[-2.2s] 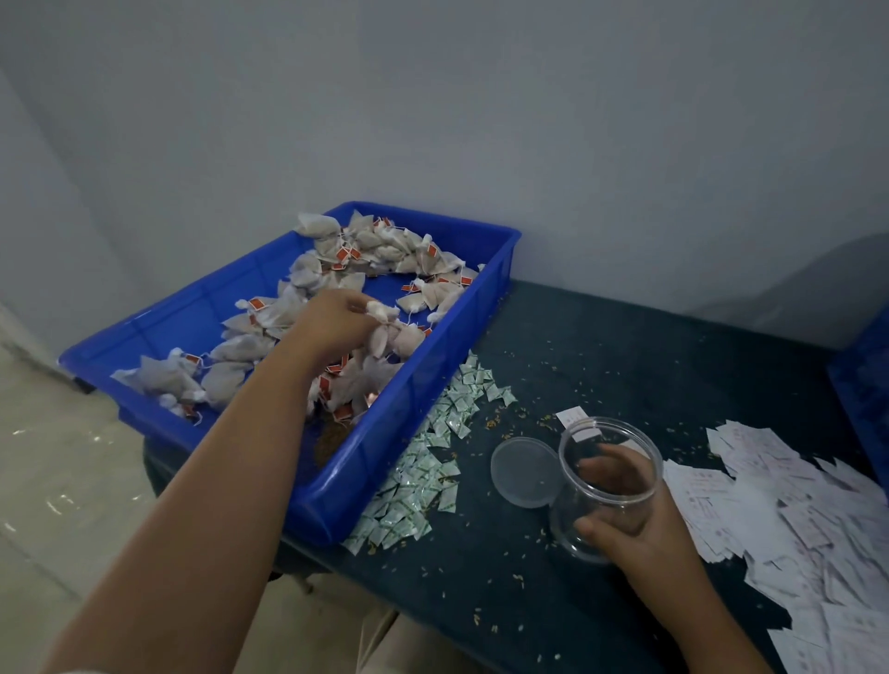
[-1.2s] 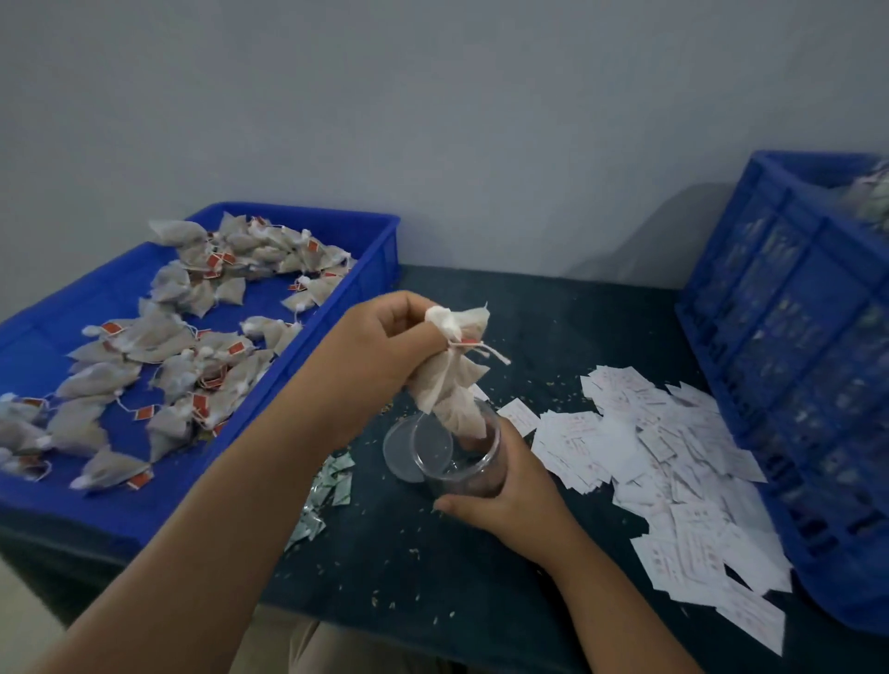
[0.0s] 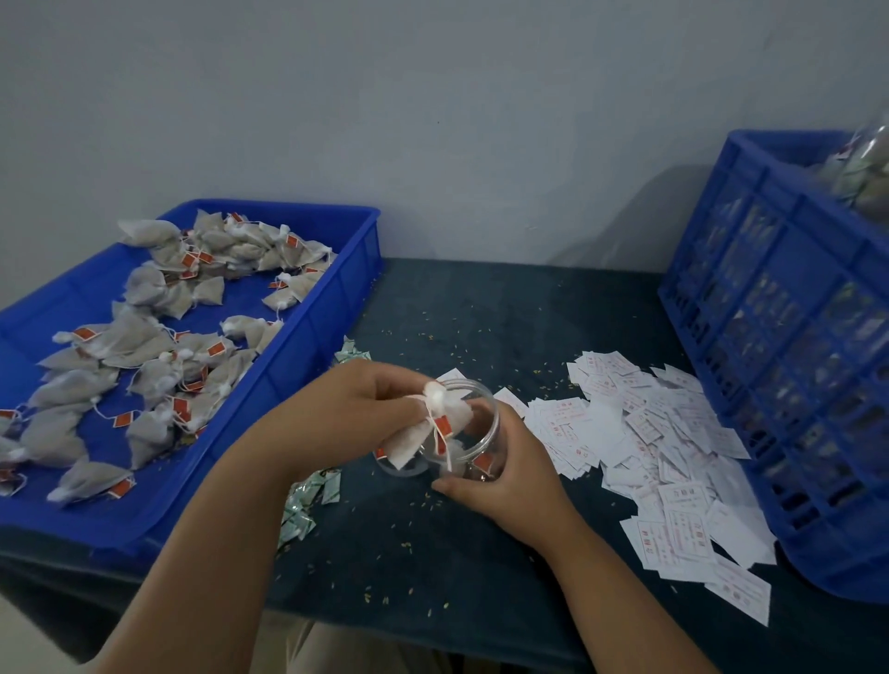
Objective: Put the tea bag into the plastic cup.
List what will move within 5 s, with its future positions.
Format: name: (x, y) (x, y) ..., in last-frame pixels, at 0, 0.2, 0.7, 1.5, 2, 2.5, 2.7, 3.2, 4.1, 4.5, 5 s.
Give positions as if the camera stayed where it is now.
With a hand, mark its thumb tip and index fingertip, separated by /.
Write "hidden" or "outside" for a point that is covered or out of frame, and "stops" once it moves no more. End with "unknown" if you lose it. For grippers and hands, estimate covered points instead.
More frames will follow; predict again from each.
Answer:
bunch of white tea bags: (428, 422) (428, 410) (451, 394) (474, 452) (472, 453) (478, 451) (467, 454) stops
white tea bag with orange tag: (397, 452) (397, 452) (397, 452) (406, 428) (377, 344) (458, 442) (456, 452) (468, 451) hidden hidden hidden
small bunch of white tea bags: hidden hidden hidden hidden hidden hidden hidden hidden (247, 319) (222, 314) (321, 314)
left hand: (426, 401)/(464, 396) (445, 381)/(457, 355) (450, 379)/(465, 346) (410, 437)/(397, 413) (374, 345)/(354, 334) (471, 442)/(476, 407) (442, 467)/(444, 455) (410, 346)/(434, 340) (231, 309)/(233, 316) (231, 316)/(235, 305) (335, 301)/(341, 312)
right hand: (435, 482)/(459, 407) (435, 485)/(459, 409) (432, 477)/(462, 398) (440, 474)/(467, 405) (438, 478)/(465, 402) (436, 478)/(461, 407) (434, 483)/(455, 407) (437, 493)/(458, 415) (438, 501)/(456, 418) (438, 499)/(457, 418) (435, 484)/(458, 407)

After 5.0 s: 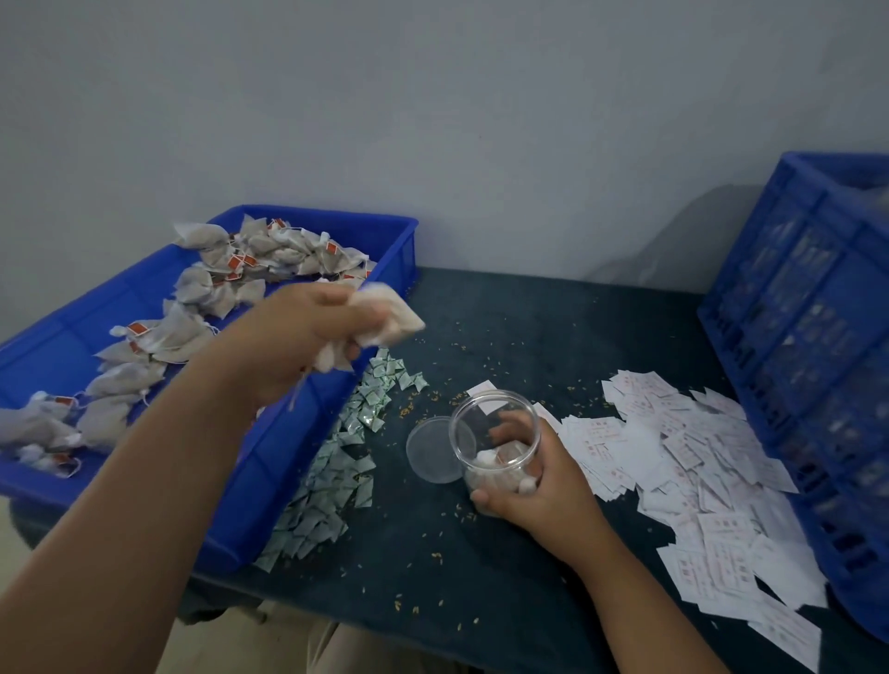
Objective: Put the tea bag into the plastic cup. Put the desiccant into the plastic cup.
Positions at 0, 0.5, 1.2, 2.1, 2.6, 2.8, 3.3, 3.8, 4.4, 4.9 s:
small bunch of white tea bags: (369, 322) (497, 438) (493, 445) (488, 446) (491, 444) (490, 442) hidden hidden hidden hidden
white tea bag with orange tag: hidden hidden hidden hidden (275, 351) (264, 312) (491, 407) (509, 441) stops
left hand: (385, 310)/(388, 322) (499, 355)/(501, 377) (469, 444)/(458, 436) (254, 399)/(269, 381) (293, 370)/(266, 362) (286, 323)/(278, 336) (497, 401)/(491, 390) (520, 460)/(509, 493) (365, 427)/(368, 432) (495, 408)/(485, 365)

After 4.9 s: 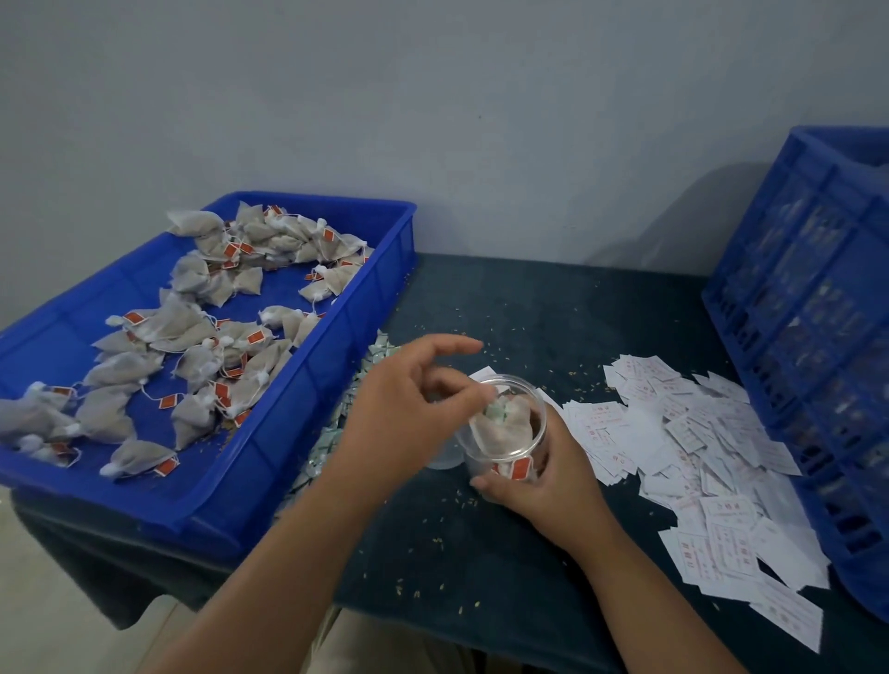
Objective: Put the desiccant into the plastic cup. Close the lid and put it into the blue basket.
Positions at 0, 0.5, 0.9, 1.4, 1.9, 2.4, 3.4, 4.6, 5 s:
clear plastic cup: (504, 432) (532, 409) (559, 392) (552, 398) (550, 408) (541, 408) (530, 431) (519, 464) (530, 461)
round clear plastic lid: (444, 447) (444, 447) (444, 447) (444, 447) (444, 447) (444, 433) (522, 408) (520, 427) (525, 418)
white tea bag with orange tag: (503, 428) (533, 405) (560, 391) (554, 395) (560, 407) (533, 408) hidden hidden hidden
small green desiccant packet: (496, 409) (528, 401) (558, 384) (551, 390) (539, 390) (526, 391) hidden hidden hidden
white printed paper slip: (485, 378) (485, 378) (488, 382) (512, 312) (537, 404) (553, 409) hidden hidden hidden
left hand: (494, 392)/(483, 349) (480, 344)/(491, 353) (490, 384)/(477, 381) (503, 295)/(502, 301) (546, 402)/(516, 340) (462, 444)/(420, 409) (562, 432)/(552, 361) (576, 464)/(577, 410) (560, 413)/(553, 393)
right hand: (468, 475)/(496, 402) (496, 445)/(534, 383) (521, 420)/(565, 377) (511, 430)/(556, 378) (510, 440)/(554, 377) (506, 452)/(544, 388) (495, 466)/(516, 403) (497, 473)/(502, 405) (501, 473)/(511, 417)

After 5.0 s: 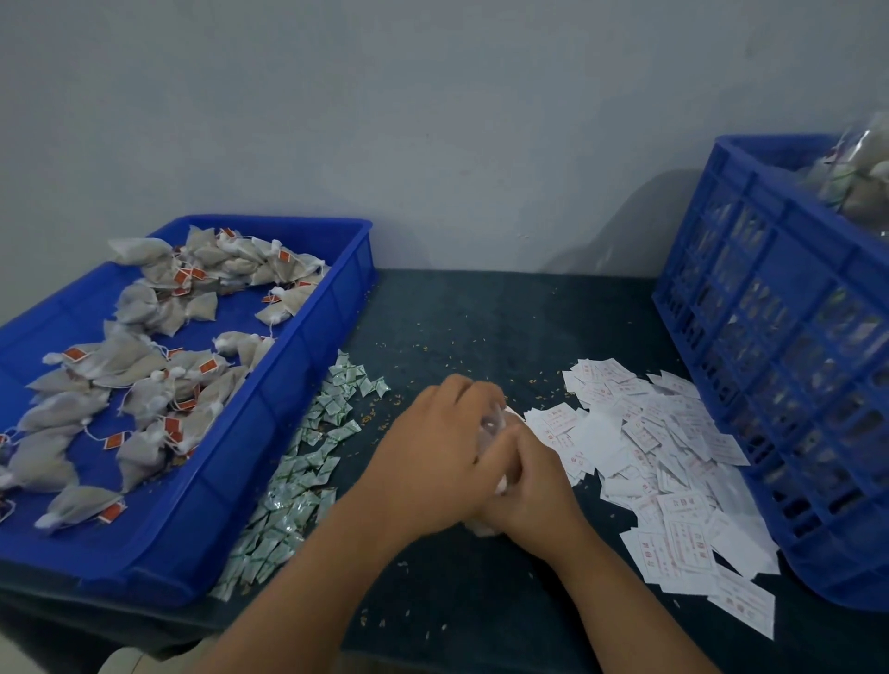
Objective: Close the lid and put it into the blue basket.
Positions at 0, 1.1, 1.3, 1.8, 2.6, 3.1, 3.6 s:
clear plastic cup: (489, 475) (467, 467) (477, 463) (471, 452) (473, 448) (470, 458) (573, 491)
round clear plastic lid: (478, 434) (453, 441) (463, 429) (457, 424) (465, 420) (464, 420) (594, 460)
left hand: (512, 425)/(505, 405) (503, 464)/(478, 383) (508, 419)/(489, 415) (512, 421)/(452, 370) (506, 433)/(490, 380) (503, 435)/(484, 363) (521, 362)/(558, 371)
right hand: (460, 490)/(468, 432) (439, 502)/(446, 429) (444, 505)/(447, 434) (439, 498)/(456, 419) (436, 486)/(459, 424) (443, 496)/(456, 425) (520, 554)/(580, 420)

